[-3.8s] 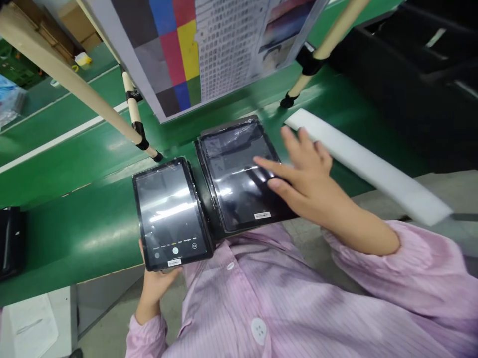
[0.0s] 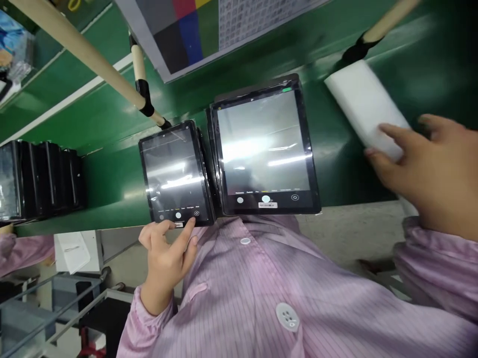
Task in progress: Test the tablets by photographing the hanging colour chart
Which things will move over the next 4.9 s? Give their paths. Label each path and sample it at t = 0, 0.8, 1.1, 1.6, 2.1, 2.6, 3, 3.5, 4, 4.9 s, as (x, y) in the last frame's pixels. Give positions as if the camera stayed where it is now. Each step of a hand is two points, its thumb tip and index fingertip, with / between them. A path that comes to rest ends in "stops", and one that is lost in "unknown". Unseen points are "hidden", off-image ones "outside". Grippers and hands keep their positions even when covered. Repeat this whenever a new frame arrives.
black tablet in clear film: (174, 176) (172, 181) (169, 183) (164, 177) (222, 110) (221, 109) (217, 108) (216, 172) (191, 179) (168, 186)
black tablet in clear film: (263, 151) (261, 157) (260, 158) (321, 286) (321, 286) (321, 286) (321, 286) (321, 286) (321, 286) (267, 160)
long white foam strip: (388, 139) (412, 157) stops
left hand: (188, 232)/(193, 220) (152, 222)/(140, 197) (135, 202)/(141, 198) (128, 238)/(123, 204) (227, 245)/(159, 191) (256, 212)/(156, 185) (263, 221)/(162, 186) (162, 219)/(153, 185) (138, 227)/(137, 200) (235, 207)/(223, 175)
right hand: (364, 150)/(385, 123) (302, 193)/(313, 142) (305, 179)/(315, 142) (261, 254)/(247, 196) unknown

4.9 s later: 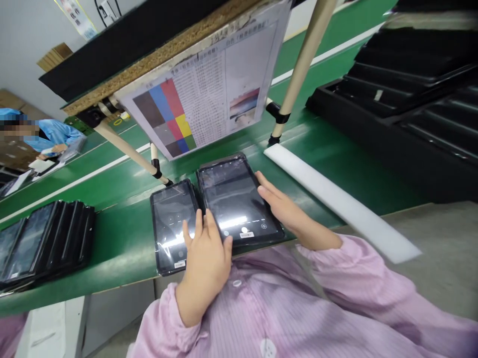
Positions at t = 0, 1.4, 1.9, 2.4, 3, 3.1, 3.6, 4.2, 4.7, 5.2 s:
black tablet in clear film: (238, 202) (190, 193) (206, 189) (200, 184) (217, 222) (224, 218) (241, 201) (234, 199) stops
left hand: (221, 237)/(210, 214) (230, 246)/(159, 222) (229, 242)/(162, 229) (234, 245)/(162, 233) (169, 241)/(158, 213) (174, 237)/(164, 211) (207, 208)/(197, 197) (166, 238)/(170, 225) (172, 237)/(173, 224) (183, 233)/(187, 220)
right hand: (256, 185)/(255, 172) (313, 187)/(229, 190) (271, 175)/(225, 192) (262, 170)/(221, 184) (300, 215)/(257, 143) (298, 199)/(266, 128) (263, 152)/(252, 147) (231, 201)/(221, 192) (258, 195)/(249, 198) (264, 192)/(253, 186)

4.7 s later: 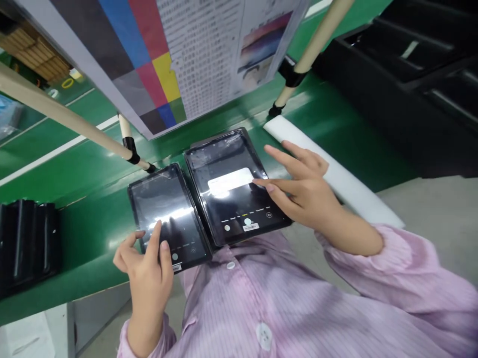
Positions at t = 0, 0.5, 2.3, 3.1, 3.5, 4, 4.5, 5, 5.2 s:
black tablet in clear film: (235, 186) (235, 186) (153, 236) (106, 243) (100, 245) stops
left hand: (161, 242)/(160, 224) (174, 235)/(178, 217) (115, 258)/(119, 225) (84, 225)/(81, 219) (160, 199)/(157, 183) (181, 229)/(177, 209) (229, 239)/(206, 209) (221, 246)/(211, 215) (218, 244)/(210, 214)
right hand: (267, 183)/(254, 185) (276, 178)/(260, 171) (157, 215)/(162, 183) (87, 232)/(119, 206) (207, 163)/(207, 147) (245, 153)/(244, 134) (232, 156)/(235, 144) (245, 156)/(242, 142) (251, 185)/(238, 181)

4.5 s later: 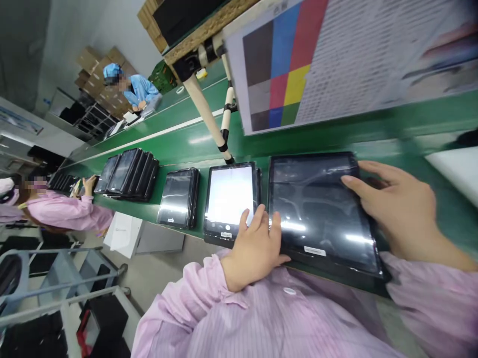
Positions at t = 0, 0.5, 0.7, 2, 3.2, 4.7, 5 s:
long white foam strip: (459, 174) (459, 174) (459, 174) (459, 174) outside (390, 212) (370, 209)
left hand: (288, 256)/(276, 214) (275, 257)/(279, 223) (273, 252)/(278, 221) (273, 246)/(284, 223) (294, 245)/(306, 226) (223, 244)/(229, 234) (222, 242)/(226, 231)
right hand: (341, 178)/(354, 165) (365, 182)/(369, 165) (357, 216)/(336, 206) (379, 193)/(407, 164) outside (349, 218)/(324, 198) (346, 217)/(312, 195)

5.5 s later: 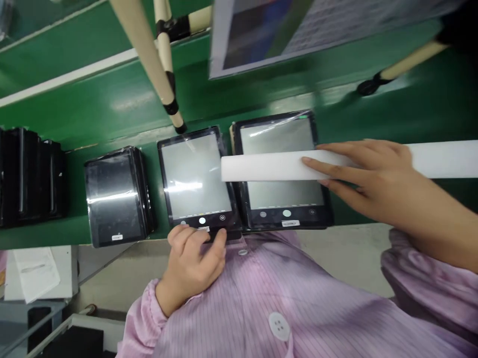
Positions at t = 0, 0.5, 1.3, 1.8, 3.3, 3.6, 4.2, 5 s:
black tablet in clear film: (196, 181) (196, 181) (196, 181) (194, 188) (396, 151) (334, 122) (313, 124) (324, 91)
long white foam strip: (355, 164) (477, 191) (382, 167) (399, 186) stops
left hand: (216, 242)/(224, 234) (286, 232)/(297, 217) (218, 242)/(222, 227) (195, 230)/(163, 197) unknown
right hand: (321, 174)/(302, 157) (433, 191)/(412, 172) (359, 179)/(383, 157) (314, 208)/(324, 166) unknown

